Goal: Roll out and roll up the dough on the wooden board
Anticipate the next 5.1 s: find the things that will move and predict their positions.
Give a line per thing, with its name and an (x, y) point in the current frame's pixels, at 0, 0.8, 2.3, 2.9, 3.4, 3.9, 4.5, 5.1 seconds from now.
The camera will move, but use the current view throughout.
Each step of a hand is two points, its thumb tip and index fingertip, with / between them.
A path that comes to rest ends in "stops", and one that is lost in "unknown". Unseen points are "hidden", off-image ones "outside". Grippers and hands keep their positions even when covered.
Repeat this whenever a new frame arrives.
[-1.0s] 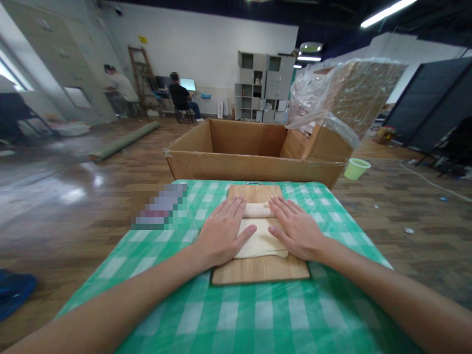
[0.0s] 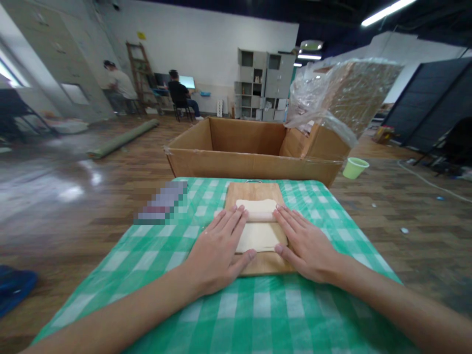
wooden rolling pin: (259, 217) (259, 217) (261, 221) (262, 243) (260, 240) (263, 241) (264, 244) (263, 254)
left hand: (254, 251)/(249, 214) (253, 208)/(251, 199) (259, 216)/(250, 205) (256, 274)/(255, 233) (253, 232)/(252, 215) (256, 236)/(252, 215) (258, 237)/(252, 214) (250, 265)/(258, 234)
right hand: (275, 247)/(274, 213) (271, 212)/(267, 203) (271, 217)/(268, 206) (278, 286)/(277, 237) (274, 261)/(271, 235) (273, 234)/(270, 217) (272, 239)/(271, 215) (281, 272)/(273, 236)

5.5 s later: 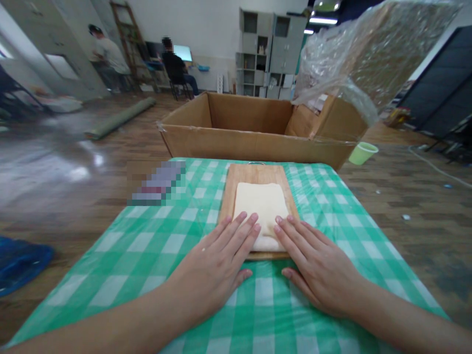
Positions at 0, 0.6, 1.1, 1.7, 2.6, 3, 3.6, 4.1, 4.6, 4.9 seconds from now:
wooden rolling pin: (262, 244) (287, 230) (323, 202) (321, 229) stops
sheet of dough: (260, 211) (260, 211) (260, 211) (260, 211) (253, 186) (248, 188) (261, 206) (265, 205) (259, 203) (259, 203)
left hand: (250, 267)/(261, 231) (232, 212)/(237, 196) (285, 239)/(284, 201) (262, 205)/(258, 186) (248, 165)/(237, 165) (226, 179)/(235, 175) (255, 198)/(251, 182) (266, 207)/(262, 186) (268, 211)/(263, 187) (261, 205)/(259, 185)
right hand: (285, 271)/(273, 232) (323, 246)/(316, 234) (333, 218)/(329, 214) (271, 196)/(268, 179) (268, 190)/(258, 183) (269, 197)/(260, 196) (262, 185)/(260, 183) (264, 180)/(266, 183) (263, 199)/(261, 185) (260, 198)/(264, 183)

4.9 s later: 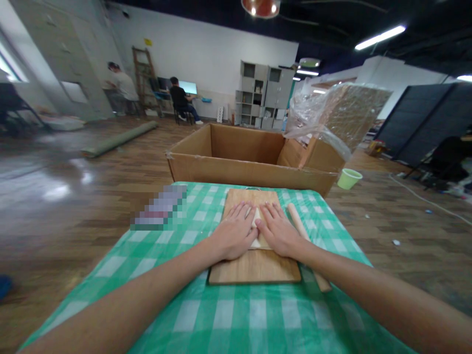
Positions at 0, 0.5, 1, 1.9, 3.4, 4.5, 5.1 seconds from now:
sheet of dough: (257, 227) (257, 227) (260, 229) (259, 222) (249, 204) (248, 204) (252, 208)
left hand: (258, 229)/(256, 210) (257, 228)/(256, 211) (258, 220)/(253, 208) (256, 185)/(259, 190) (251, 183)/(251, 187) (257, 187)/(250, 188) (261, 187)/(258, 191)
right hand: (257, 223)/(260, 208) (258, 221)/(261, 209) (287, 206)/(279, 207) (260, 189)/(265, 198) (266, 184)/(264, 173) (264, 184)/(263, 182) (265, 185)/(261, 180)

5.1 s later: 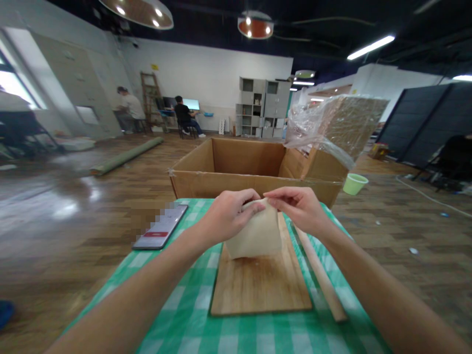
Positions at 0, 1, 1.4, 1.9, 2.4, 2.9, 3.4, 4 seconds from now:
sheet of dough: (255, 230) (255, 232) (262, 229) (263, 229) (262, 230) (266, 229) (270, 224) (271, 223)
left hand: (263, 205)/(261, 208) (263, 206)/(266, 208) (261, 205)/(263, 209) (264, 204)/(266, 203) (267, 208)/(264, 200) (266, 209)/(266, 205) (267, 207)/(269, 200) (262, 197)/(260, 194)
right hand: (268, 203)/(263, 197) (267, 213)/(261, 206) (271, 210)/(263, 197) (269, 205)/(265, 206) (269, 209)/(264, 205) (268, 209)/(262, 201) (272, 205)/(265, 199) (274, 200)/(271, 199)

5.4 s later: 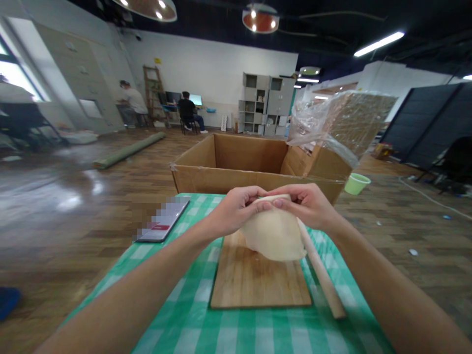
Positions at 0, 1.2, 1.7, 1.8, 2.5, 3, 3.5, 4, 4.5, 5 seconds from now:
sheet of dough: (274, 229) (275, 229) (274, 224) (278, 222) (271, 232) (273, 230) (265, 222) (269, 214) (269, 224) (274, 231)
left hand: (273, 206)/(271, 206) (268, 208)/(268, 208) (266, 192)/(266, 195) (264, 190)/(267, 201) (267, 196)/(263, 204) (274, 211)/(261, 214) (262, 199)/(263, 196) (262, 194)/(263, 193) (271, 206)/(269, 215) (267, 198)/(271, 214)
right hand: (275, 204)/(266, 197) (274, 216)/(264, 202) (273, 208)/(281, 217) (274, 201)/(283, 213) (268, 200)/(279, 213) (280, 183)/(288, 203) (272, 200)/(266, 196) (274, 208)/(269, 197) (272, 204)/(280, 210) (268, 197)/(283, 213)

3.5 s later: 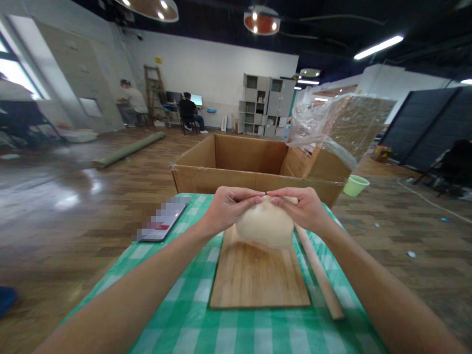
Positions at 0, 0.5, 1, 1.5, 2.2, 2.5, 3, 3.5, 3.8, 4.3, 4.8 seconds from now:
sheet of dough: (265, 222) (269, 215) (268, 225) (274, 231) (258, 217) (260, 220) (263, 236) stops
left hand: (262, 200)/(263, 197) (262, 195)/(263, 194) (271, 207)/(269, 215) (267, 199)/(271, 214) (237, 189)/(246, 200) (242, 201)/(247, 208) (258, 223)/(251, 213) (257, 231)/(256, 220) (273, 254)/(262, 227) (258, 257)/(269, 237) (233, 260)/(251, 250)
right hand: (272, 201)/(266, 197) (274, 209)/(269, 198) (271, 205)/(279, 210) (268, 198)/(283, 214) (270, 194)/(264, 203) (271, 199)/(269, 211) (264, 214)/(261, 204) (257, 224)/(253, 215) (258, 226)/(252, 217) (256, 236)/(257, 215) (264, 261)/(253, 237)

